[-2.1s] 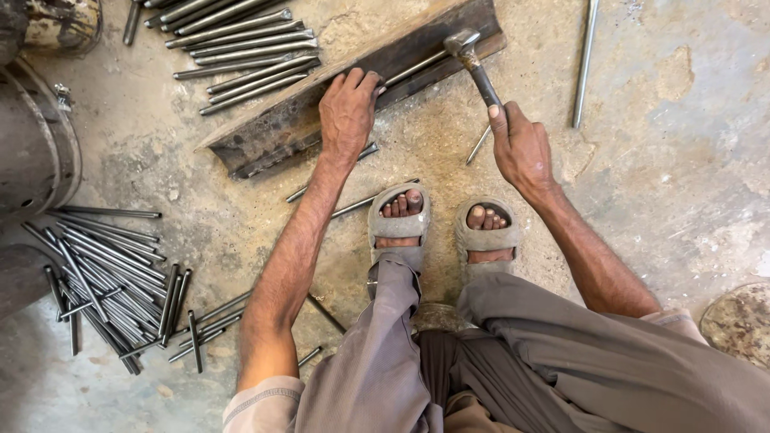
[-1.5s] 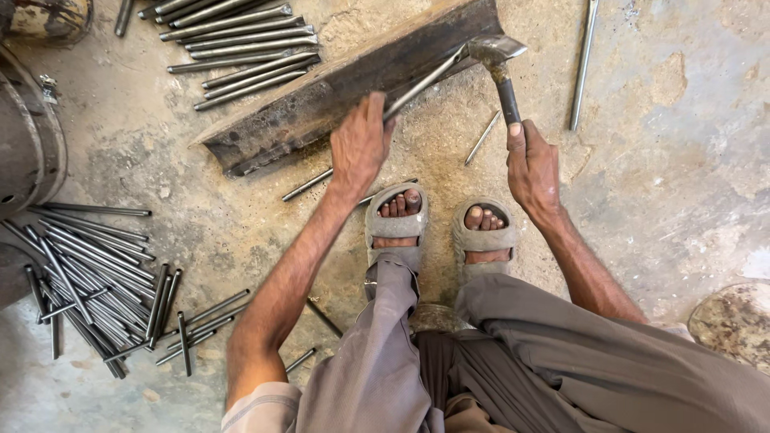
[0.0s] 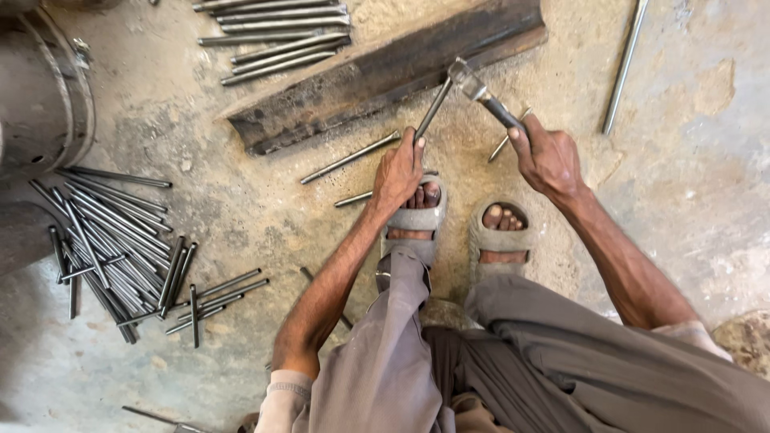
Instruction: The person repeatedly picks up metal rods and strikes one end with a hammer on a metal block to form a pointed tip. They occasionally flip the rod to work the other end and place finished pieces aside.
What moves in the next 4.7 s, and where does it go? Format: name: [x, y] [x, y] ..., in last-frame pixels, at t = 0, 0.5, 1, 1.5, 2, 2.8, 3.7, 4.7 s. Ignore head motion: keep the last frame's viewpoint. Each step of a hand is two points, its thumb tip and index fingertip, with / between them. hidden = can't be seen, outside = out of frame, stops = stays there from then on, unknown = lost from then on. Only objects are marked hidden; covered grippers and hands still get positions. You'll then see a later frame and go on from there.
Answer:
hammer: [497, 109] [492, 109] [510, 118] [538, 118] [500, 109] [503, 111] [601, 157] [594, 158]
steel rod with flattened tip: [428, 117] [429, 119] [433, 114] [437, 112] [430, 109] [433, 107] [478, 111] [442, 101]
left hand: [422, 143]/[415, 130] [423, 143]/[416, 130] [423, 144]/[415, 132] [418, 139]/[411, 128] [417, 139]/[413, 128] [420, 137]/[415, 123] [451, 153]/[461, 160] [432, 128]/[426, 127]
right hand: [515, 133]/[523, 138] [520, 134]/[525, 143] [522, 132]/[527, 144] [544, 139]/[544, 158] [518, 133]/[524, 146] [526, 133]/[531, 143] [584, 183]/[596, 191] [567, 187]/[587, 188]

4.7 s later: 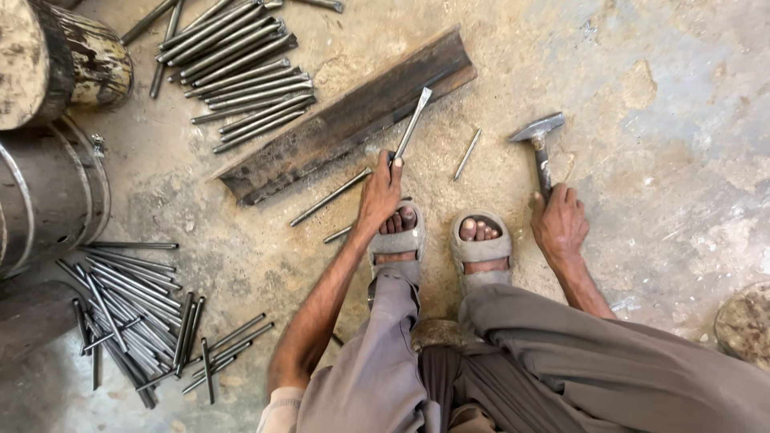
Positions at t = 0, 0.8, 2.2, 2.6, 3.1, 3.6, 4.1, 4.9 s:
hammer: [543, 162] [462, 121] [530, 165] [538, 163] [538, 163] [538, 163] [514, 175] [512, 176]
steel rod with flattened tip: [407, 136] [406, 138] [422, 146] [429, 153] [461, 148] outside hidden hidden
steel rod with flattened tip: [331, 196] [331, 196] [331, 196] [331, 196] [331, 196] [331, 196] [331, 198] [372, 186]
left hand: [402, 160]/[397, 161] [402, 160]/[403, 161] [405, 181]/[425, 196] [409, 188]/[421, 208] [432, 175]/[452, 197] [372, 189]/[385, 190] [344, 227]/[332, 213] [369, 195]/[355, 188]
right hand: [537, 193]/[556, 192] [488, 145]/[496, 158] [529, 195]/[545, 198] [489, 180]/[495, 183] [448, 161]/[452, 163] outside [514, 188]/[538, 185] [488, 182]/[508, 184]

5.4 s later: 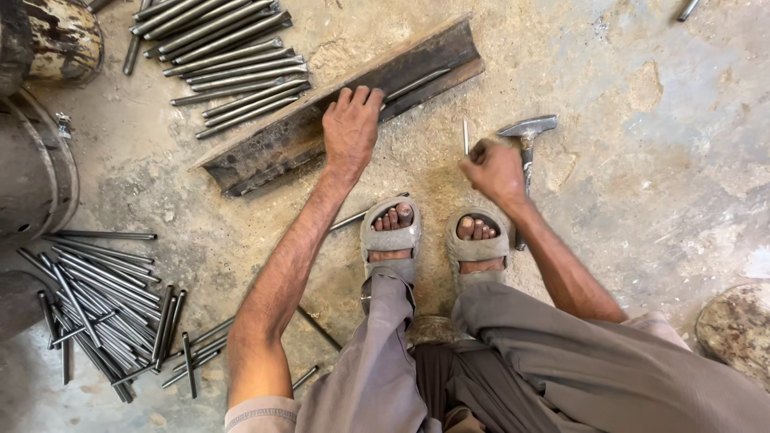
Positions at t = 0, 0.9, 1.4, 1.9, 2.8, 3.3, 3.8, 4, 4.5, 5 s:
hammer: [527, 168] [527, 168] [527, 168] [527, 168] [526, 174] [539, 170] [550, 173] [545, 172] [537, 130] [536, 112]
steel rod with flattened tip: [397, 94] [400, 91] [383, 104] stops
small thin metal punch: [466, 138] [485, 39] [447, 54] [424, 73] [429, 66] [434, 62] [433, 66] [435, 67] [442, 64] [449, 61]
left hand: [373, 107]/[374, 92] [386, 106]/[377, 90] [413, 94]/[403, 67] [420, 75]/[411, 59] [426, 75]/[426, 47] [426, 72]/[432, 41] [427, 76]/[435, 44] [425, 74]/[435, 42] [420, 74]/[441, 48] [422, 72]/[447, 41]
right hand: [470, 159]/[473, 158] [472, 62]/[474, 53] [437, 61]/[440, 52] [443, 89]/[445, 74] [511, 205]/[532, 199] [532, 194]/[545, 192] [543, 192]/[532, 201] [540, 189]/[528, 201] [538, 151]/[530, 171] [538, 138]/[539, 157]

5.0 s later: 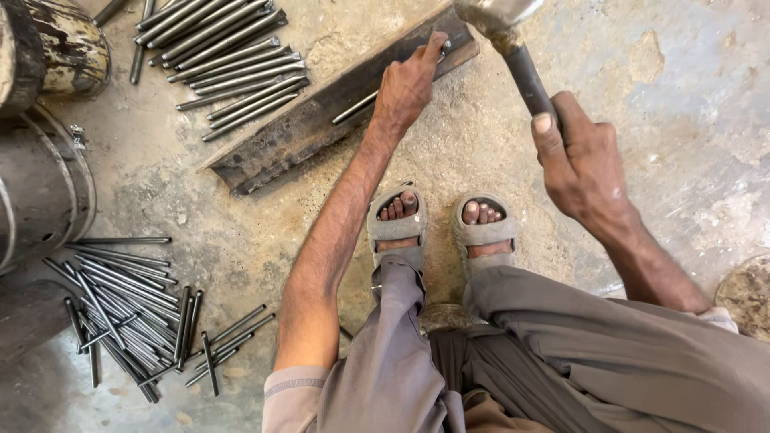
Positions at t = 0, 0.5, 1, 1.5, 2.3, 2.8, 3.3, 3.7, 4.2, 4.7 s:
hammer: [529, 84] [511, 86] [509, 64] [576, 76] [566, 64] [493, 80] [500, 68] [525, 76] [522, 128] [488, 113]
steel rod with flattened tip: [377, 95] [377, 95] [377, 95] [377, 95] [377, 95] [377, 95] [377, 95] [377, 95] [377, 95] [389, 84]
small thin metal punch: [444, 47] [446, 44] [442, 42] [442, 49] [440, 43] [436, 51] [444, 44] [431, 39] [455, 173] [455, 173]
left hand: [419, 61]/[441, 27] [417, 60]/[437, 25] [420, 54]/[439, 18] [422, 52]/[442, 20] [422, 56]/[440, 24] [423, 49]/[437, 29] [423, 50]/[439, 26] [424, 43]/[422, 22] [431, 135]/[422, 119] [361, 114]/[342, 97]
right hand: [536, 115]/[539, 135] [522, 118]/[527, 131] [532, 109]/[533, 123] [553, 101]/[540, 103] [549, 98]/[535, 103] [521, 116]/[525, 129] [516, 100]/[524, 123] [533, 114]/[520, 139] [527, 152]/[519, 175] [497, 136]/[497, 162]

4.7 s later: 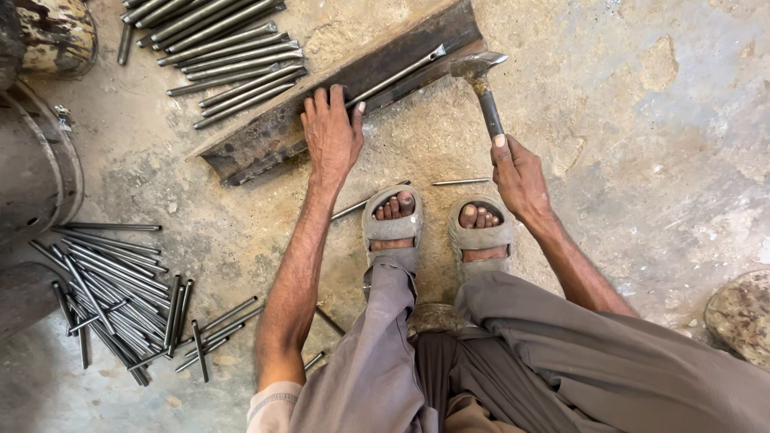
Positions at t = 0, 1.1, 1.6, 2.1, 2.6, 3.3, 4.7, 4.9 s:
hammer: [491, 117] [473, 96] [501, 80] [501, 91] [465, 84] [520, 98] [485, 101] [519, 79]
steel rod with flattened tip: [389, 82] [388, 83] [396, 79] [399, 77] [390, 79] [397, 82] [402, 99] [404, 100]
left hand: [361, 107]/[341, 89] [357, 105]/[357, 92] [360, 100]/[353, 90] [360, 99]/[349, 83] [361, 96]/[350, 85] [371, 104]/[357, 88] [379, 136]/[375, 117] [380, 137]/[376, 118]
right hand: [499, 139]/[498, 165] [481, 119]/[486, 141] [499, 115]/[492, 124] [494, 118]/[491, 115] [477, 117]/[485, 135] [522, 127]/[513, 149] [497, 124]/[506, 138] [518, 112]/[514, 123]

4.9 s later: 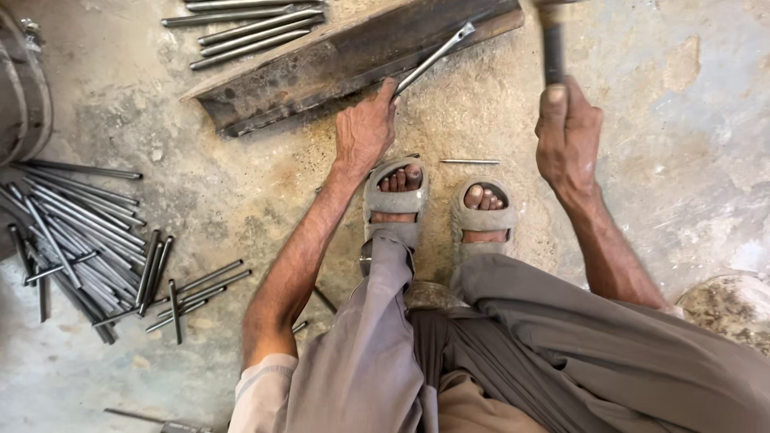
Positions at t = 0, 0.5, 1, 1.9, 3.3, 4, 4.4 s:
hammer: [552, 58] [558, 89] [497, 79] [544, 130] [543, 142] [543, 134] [544, 134]
steel rod with flattened tip: [422, 67] [422, 66] [417, 69] [489, 93] outside hidden hidden
left hand: [392, 104]/[391, 83] [390, 104]/[389, 84] [389, 103]/[388, 79] [457, 138]/[462, 137] [332, 52]/[321, 46] outside outside
right hand: [548, 92]/[538, 105] [557, 118]/[541, 144] [513, 115]/[512, 130] [537, 157]/[556, 159] [627, 26]/[643, 39] [533, 166]/[557, 161] [534, 170]/[556, 165]

